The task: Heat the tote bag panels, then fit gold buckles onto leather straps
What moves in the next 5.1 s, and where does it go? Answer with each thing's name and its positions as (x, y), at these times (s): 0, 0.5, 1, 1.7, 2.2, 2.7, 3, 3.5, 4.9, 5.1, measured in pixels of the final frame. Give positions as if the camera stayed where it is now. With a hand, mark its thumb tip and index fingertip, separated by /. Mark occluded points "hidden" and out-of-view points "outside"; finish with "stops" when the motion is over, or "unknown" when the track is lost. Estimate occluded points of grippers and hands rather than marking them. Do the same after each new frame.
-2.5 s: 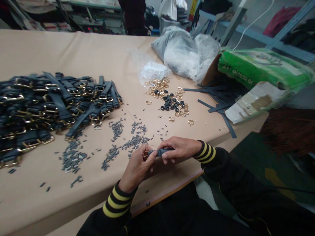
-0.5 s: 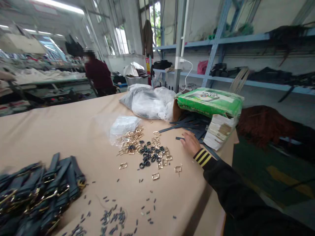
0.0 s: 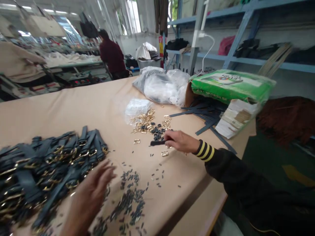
dark leather strap: (162, 142) (165, 200) (148, 190) (162, 226) (169, 223) (170, 217) (171, 216) (169, 206) (166, 188) (165, 192)
left hand: (115, 170)/(113, 164) (136, 190)/(140, 200) (120, 197)/(119, 202) (135, 202)/(133, 202) (142, 199)/(141, 200) (138, 209)/(138, 212) (144, 204)/(146, 204) (150, 192)/(152, 188) (141, 175)/(143, 183) (146, 178)/(146, 185)
right hand: (168, 143)/(167, 142) (154, 197)/(153, 193) (170, 190)/(174, 190) (181, 215)/(160, 206) (152, 217)/(150, 214) (151, 213)/(155, 208) (149, 211)/(152, 208) (147, 193)/(151, 189) (155, 181)/(156, 187) (156, 186)/(159, 191)

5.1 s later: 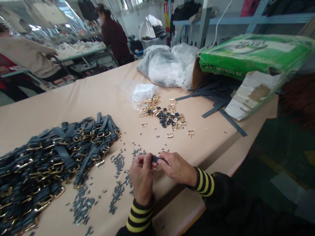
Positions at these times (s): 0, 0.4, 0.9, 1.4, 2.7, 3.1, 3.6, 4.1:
dark leather strap: (167, 166) (168, 167) (171, 158) (188, 146) (187, 165) (181, 157) (176, 159) (180, 164)
gold buckle: (170, 136) (170, 136) (170, 136) (171, 135) (169, 158) (164, 156) (171, 156) (172, 162)
left hand: (151, 155)/(151, 160) (157, 160)/(156, 160) (158, 146)/(160, 150) (168, 139)/(172, 139) (165, 160)/(168, 159) (160, 154)/(163, 153) (166, 158)/(168, 159) (168, 159)/(168, 161)
right hand: (159, 161)/(162, 166) (158, 160)/(160, 162) (161, 155)/(162, 156) (182, 130)/(184, 134) (171, 154)/(169, 158) (166, 155)/(168, 156) (171, 154)/(170, 156) (173, 161)/(172, 160)

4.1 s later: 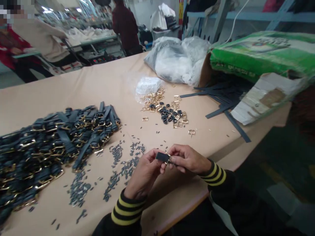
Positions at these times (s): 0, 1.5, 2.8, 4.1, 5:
dark leather strap: (176, 163) (168, 159) (167, 158) (163, 145) (166, 146)
gold buckle: (168, 159) (168, 158) (155, 153) (150, 150) (151, 152)
left hand: (164, 157)/(164, 158) (166, 157)/(164, 157) (162, 156)/(156, 159) (155, 148)/(154, 150) (154, 152)/(152, 152)
right hand: (169, 159)/(169, 158) (170, 161)/(171, 155) (169, 163)/(170, 160) (164, 145)/(166, 145) (164, 148)/(164, 149)

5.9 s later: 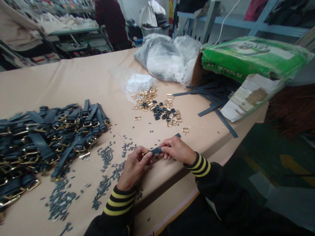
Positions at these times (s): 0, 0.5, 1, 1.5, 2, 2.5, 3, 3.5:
dark leather strap: (162, 147) (166, 148) (164, 145) (164, 147) (165, 146) (167, 147) (167, 142) (157, 139)
left hand: (152, 154)/(150, 156) (153, 153)/(151, 156) (151, 154)/(150, 157) (151, 153)/(153, 150) (153, 154)/(153, 153) (151, 154)/(154, 152) (157, 155)/(157, 151) (151, 148)/(152, 149)
right hand: (161, 150)/(158, 154) (159, 150)/(158, 151) (157, 150)/(158, 150) (157, 149)/(157, 149) (154, 154)/(154, 152) (153, 159)/(158, 158) (159, 155)/(156, 155) (167, 119)/(166, 120)

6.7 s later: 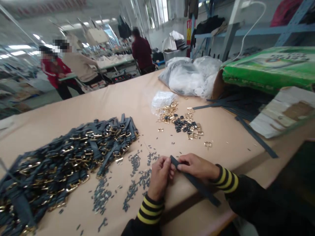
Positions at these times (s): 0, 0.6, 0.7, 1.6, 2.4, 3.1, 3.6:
dark leather strap: (195, 182) (192, 177) (191, 181) (193, 167) (196, 176) (198, 175) (201, 163)
left hand: (171, 158)/(172, 165) (169, 156)/(168, 162) (167, 155)/(167, 160) (185, 173)/(186, 171) (178, 164)/(178, 174) (178, 161)/(180, 168) (175, 143)/(177, 142)
right hand: (179, 167)/(181, 171) (181, 170)/(182, 172) (182, 175)/(184, 176) (195, 168)/(196, 164) (187, 174)/(185, 173) (182, 164)/(182, 166) (188, 149)/(189, 150)

